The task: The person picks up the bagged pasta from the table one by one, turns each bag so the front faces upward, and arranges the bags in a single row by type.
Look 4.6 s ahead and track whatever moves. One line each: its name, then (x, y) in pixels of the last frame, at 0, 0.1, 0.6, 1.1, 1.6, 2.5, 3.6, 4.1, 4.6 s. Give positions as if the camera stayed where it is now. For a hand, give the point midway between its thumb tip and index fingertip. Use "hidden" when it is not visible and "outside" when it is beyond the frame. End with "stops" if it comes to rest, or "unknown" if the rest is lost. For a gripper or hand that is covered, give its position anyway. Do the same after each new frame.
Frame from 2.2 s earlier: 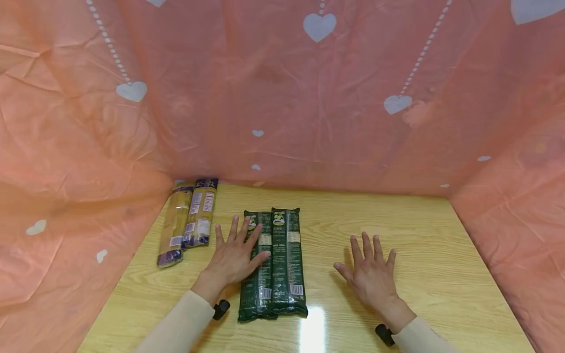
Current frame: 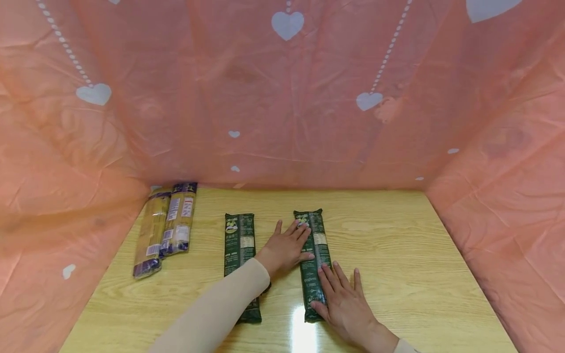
green Olivoilà pasta bag: (314, 264) (315, 264) (316, 264) (317, 264) (318, 258) (315, 244) (315, 241) (311, 246) (308, 253)
left hand: (309, 242) (310, 239) (316, 218) (319, 217) (322, 206) (324, 189) (314, 193) (308, 199) (307, 201)
right hand: (312, 286) (314, 287) (328, 297) (329, 303) (327, 299) (321, 284) (320, 274) (309, 277) (302, 290)

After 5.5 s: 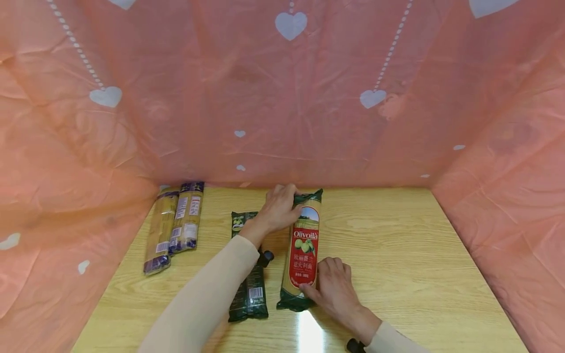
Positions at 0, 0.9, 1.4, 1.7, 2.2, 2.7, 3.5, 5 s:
green Olivoilà pasta bag: (303, 250) (330, 249) (339, 246) (340, 246) (340, 247) (339, 251) (338, 250) (378, 242)
left hand: (299, 201) (321, 202) (329, 199) (331, 198) (332, 200) (328, 221) (328, 265) (366, 255)
right hand: (305, 280) (338, 275) (347, 271) (349, 270) (349, 270) (344, 265) (336, 270) (378, 259)

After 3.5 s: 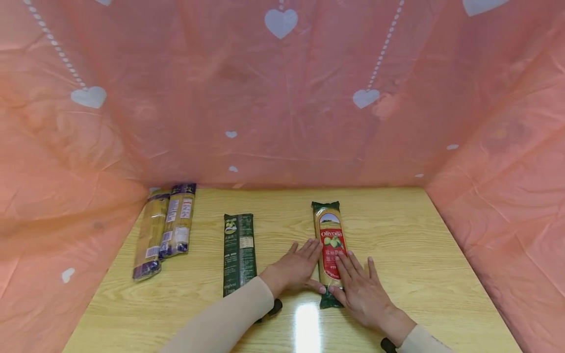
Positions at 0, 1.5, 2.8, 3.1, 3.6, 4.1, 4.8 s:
green Olivoilà pasta bag: (332, 252) (372, 244) stops
green Olivoilà pasta bag: (240, 267) (240, 267) (240, 268) (244, 267) (251, 265) (285, 263) (293, 270)
left hand: (322, 267) (361, 256) (234, 238) unknown
right hand: (330, 273) (372, 260) (367, 253) (364, 251) (340, 252) (304, 268) (295, 286)

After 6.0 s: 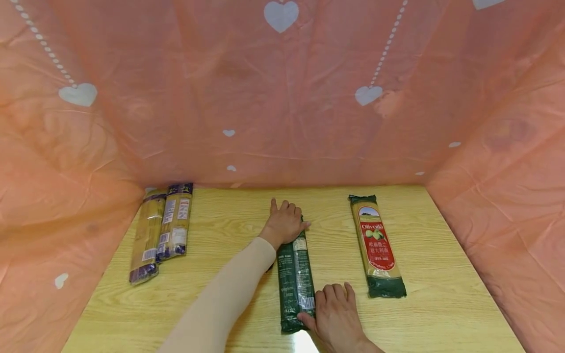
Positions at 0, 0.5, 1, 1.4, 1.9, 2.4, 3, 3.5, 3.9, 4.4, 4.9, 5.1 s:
green Olivoilà pasta bag: (296, 272) (294, 257) (294, 244) (295, 243) (296, 245) (297, 251) (294, 247) (292, 248) (297, 253) (319, 245) (331, 242) (331, 244)
left hand: (300, 216) (300, 199) (301, 188) (290, 189) (282, 193) (291, 196) (287, 196) (277, 194) (281, 199) (303, 193) (317, 193) (321, 202)
right hand: (305, 309) (304, 294) (301, 282) (306, 280) (300, 281) (291, 290) (292, 281) (297, 282) (301, 285) (322, 275) (333, 272) (334, 271)

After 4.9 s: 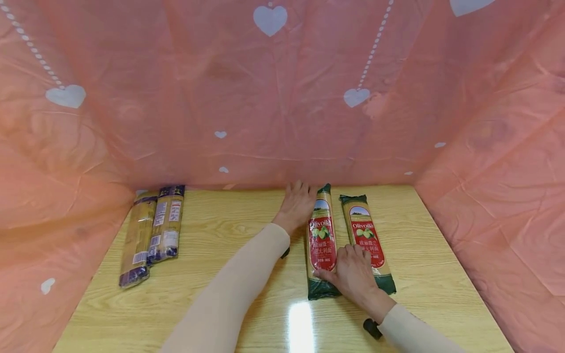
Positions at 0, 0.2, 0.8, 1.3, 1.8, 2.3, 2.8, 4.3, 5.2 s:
purple-ended clear spaghetti bag: (167, 223) (167, 223) (167, 223) (167, 223) (167, 223) (167, 223) (167, 223) (191, 231) hidden
left hand: (309, 193) (313, 202) (314, 239) (318, 249) (322, 248) (285, 227) (201, 211) (198, 230) unknown
right hand: (325, 271) (325, 269) (318, 266) (321, 265) (326, 264) stops

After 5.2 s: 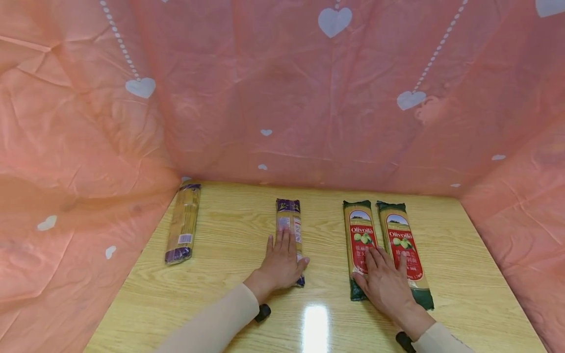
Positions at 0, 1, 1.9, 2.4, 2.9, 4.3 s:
purple-ended clear spaghetti bag: hidden (301, 267) (301, 267) (303, 248) (305, 234) (305, 233)

